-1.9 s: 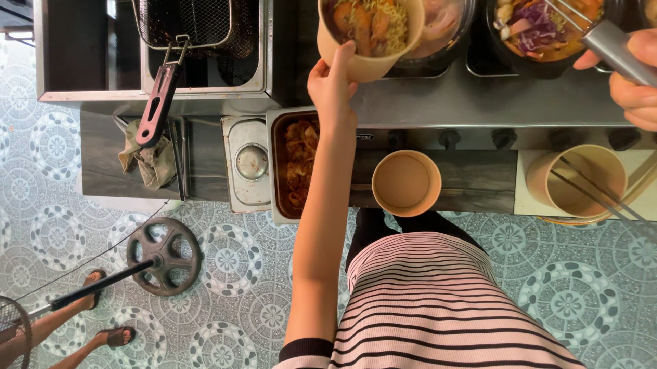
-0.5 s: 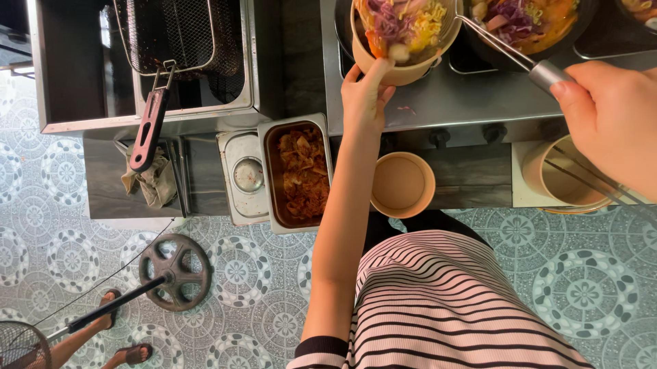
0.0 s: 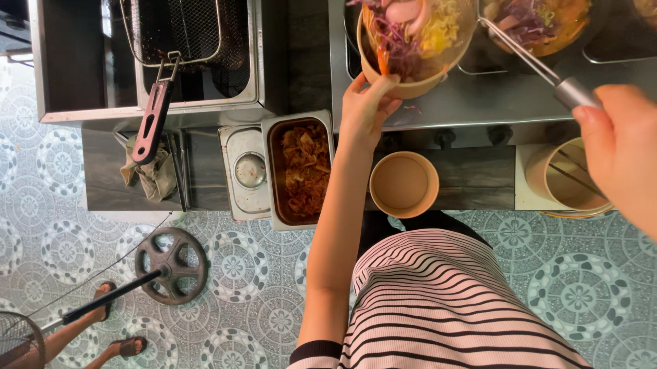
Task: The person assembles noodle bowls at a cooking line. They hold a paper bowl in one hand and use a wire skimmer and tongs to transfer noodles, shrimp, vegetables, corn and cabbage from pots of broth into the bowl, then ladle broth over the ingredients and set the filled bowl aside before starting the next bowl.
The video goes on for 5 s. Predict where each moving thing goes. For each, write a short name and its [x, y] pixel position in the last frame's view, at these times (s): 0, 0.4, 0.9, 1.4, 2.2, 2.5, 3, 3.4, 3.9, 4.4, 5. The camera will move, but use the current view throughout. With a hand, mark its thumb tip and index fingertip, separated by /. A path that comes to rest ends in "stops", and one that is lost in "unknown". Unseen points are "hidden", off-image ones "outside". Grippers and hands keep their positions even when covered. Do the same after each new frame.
brown paper bowl: [413, 43] [387, 107] [382, 107] [381, 107] [369, 105] [360, 85] [373, 115] stops
wire skimmer with steel handle: [503, 39] [446, 123] [436, 126] [446, 115] [494, 63] [521, 17] [437, 25] [456, 1] outside [434, 47] [454, 42]
left hand: [393, 77]/[385, 66] [373, 143]/[366, 126] [379, 147]/[361, 131] [373, 145]/[364, 137] [357, 150]/[351, 139] [347, 136]/[346, 128] [349, 149]/[350, 139] [351, 148]/[353, 141] [350, 147]/[351, 137] [353, 147]/[354, 137] [354, 147]/[355, 141]
right hand: [579, 108]/[589, 105] [507, 189]/[529, 186] [491, 188]/[499, 176] [510, 176]/[513, 159] [531, 141]/[528, 137] [549, 84]/[547, 73] [490, 75]/[501, 55] [516, 55]/[534, 36] [526, 8]/[541, 17] [479, 74]/[480, 90] [504, 80]/[484, 96]

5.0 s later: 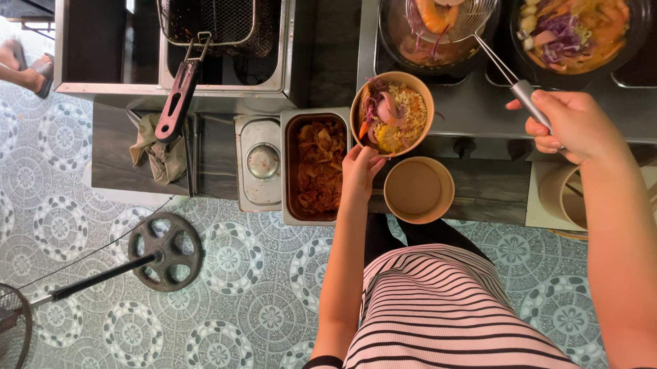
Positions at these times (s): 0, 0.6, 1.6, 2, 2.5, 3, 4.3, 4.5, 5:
brown paper bowl: [392, 114] [387, 77] [431, 37] [415, 39] [364, 85] [370, 95] [384, 68] [390, 61] [407, 66]
wire skimmer with steel handle: [489, 51] [518, 27] [537, 34] [564, 21] [480, 29] [473, 48] [534, 29] [504, 53] [511, 62]
left hand: [371, 148]/[372, 142] [368, 120]/[368, 118] [403, 80]/[407, 79] [391, 84]/[392, 83] [349, 133]/[351, 127] [354, 141]/[354, 133] [367, 115]/[369, 115] [372, 110]/[374, 109] [382, 115]/[385, 113]
right hand: [536, 95]/[512, 109] [573, 77]/[541, 91] [587, 122]/[606, 101] [584, 96]/[578, 89] [527, 80]/[542, 56] [522, 76]/[535, 96] [603, 78]/[562, 97] [592, 114]/[557, 121] [592, 149]/[602, 124]

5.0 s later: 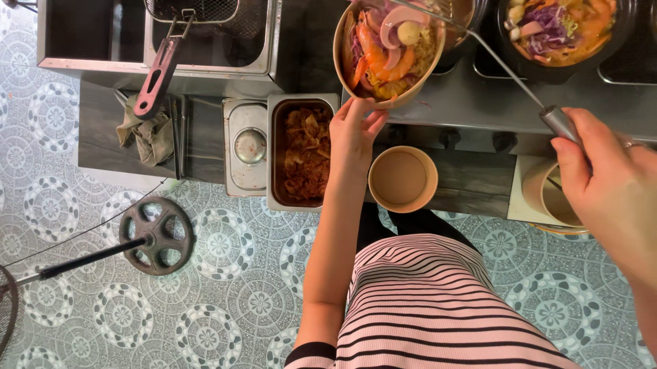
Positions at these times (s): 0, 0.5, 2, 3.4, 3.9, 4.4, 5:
brown paper bowl: [389, 51] [427, 59] outside outside stops
wire skimmer with steel handle: [488, 49] [526, 58] outside outside outside outside outside
left hand: [366, 101]/[369, 99] [398, 116]/[400, 104] outside outside outside outside outside
right hand: [561, 138]/[571, 113] [584, 143]/[597, 122] outside outside outside outside outside

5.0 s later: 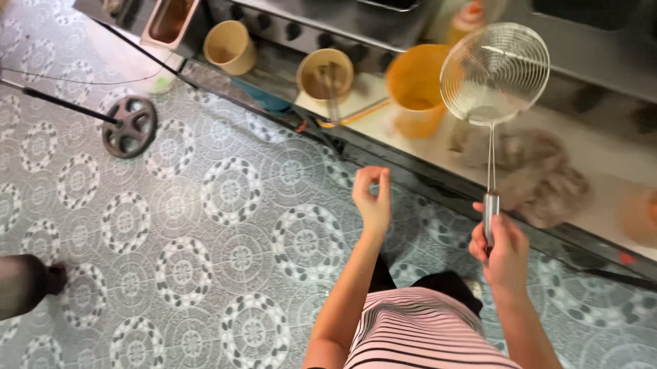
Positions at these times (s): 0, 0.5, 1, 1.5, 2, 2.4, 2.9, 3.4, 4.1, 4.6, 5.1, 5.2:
brown paper bowl: [230, 47] [230, 47] [235, 52] [239, 52] outside outside outside outside stops
wire skimmer with steel handle: [492, 133] [372, 39] outside outside outside outside outside outside outside outside outside outside
left hand: [387, 172]/[387, 175] [313, 115]/[314, 115] [238, 69]/[235, 78] [229, 70]/[230, 73] [226, 4]/[237, 7] [239, 3]/[247, 8] outside/[249, 3] outside outside stops
right hand: [498, 216]/[477, 208] [370, 115]/[363, 110] outside outside outside outside outside/[383, 1] outside/[333, 15] outside/[319, 18] outside/[307, 18] [309, 7]/[305, 19] [311, 6]/[305, 19]

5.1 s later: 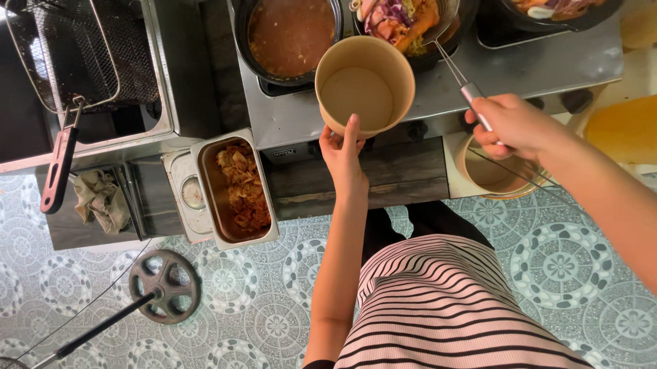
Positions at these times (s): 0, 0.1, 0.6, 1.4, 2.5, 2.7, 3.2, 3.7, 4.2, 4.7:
brown paper bowl: [364, 87] [366, 86] [370, 96] [372, 99] [370, 85] [370, 83] [365, 77] [365, 68] [380, 35] [425, 14]
wire skimmer with steel handle: [446, 56] [446, 57] [463, 56] [463, 55] [508, 45] [528, 42] [580, 48] [630, 41] outside [534, 34]
left hand: [353, 119]/[338, 117] [354, 120]/[338, 117] [358, 128]/[340, 125] [359, 128]/[341, 125] [357, 108]/[332, 112] [357, 105]/[329, 109] [357, 95]/[323, 102] [359, 78]/[327, 89] [379, 43]/[338, 63] [407, 22]/[387, 26]
right hand: [477, 105]/[473, 122] [480, 104]/[473, 121] [509, 103]/[501, 124] [506, 99]/[497, 119] [562, 91]/[539, 119] [575, 79]/[552, 113] [600, 56]/[583, 94] [652, 31]/[631, 82] outside [621, 108]/[595, 152]

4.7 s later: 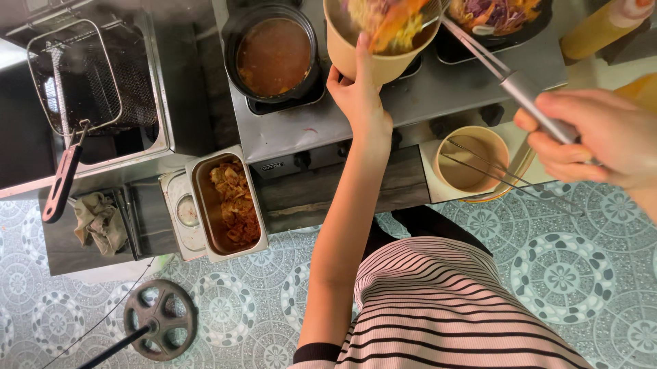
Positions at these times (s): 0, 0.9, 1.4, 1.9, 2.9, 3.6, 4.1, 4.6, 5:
brown paper bowl: [381, 33] [392, 39] [392, 36] [376, 48] [381, 78] [380, 58] [380, 59] [377, 63] [366, 101]
wire skimmer with steel handle: [467, 41] [470, 55] [478, 41] [520, 12] [481, 24] [464, 58] [468, 60] [533, 31] [448, 23]
left hand: [364, 39]/[353, 46] [359, 53]/[360, 50] [356, 56]/[363, 58] [335, 77]/[345, 74] [337, 89]/[348, 92] [339, 83]/[351, 83] [343, 90]/[354, 87] [347, 95]/[355, 97] [338, 133]/[343, 126]
right hand: [546, 96]/[533, 135] [529, 113]/[546, 129] [552, 133]/[583, 141] [547, 91]/[544, 105] [540, 94]/[520, 105] [545, 132]/[553, 119] [511, 137]/[519, 123] [540, 122]/[541, 118] [493, 75]/[506, 69]

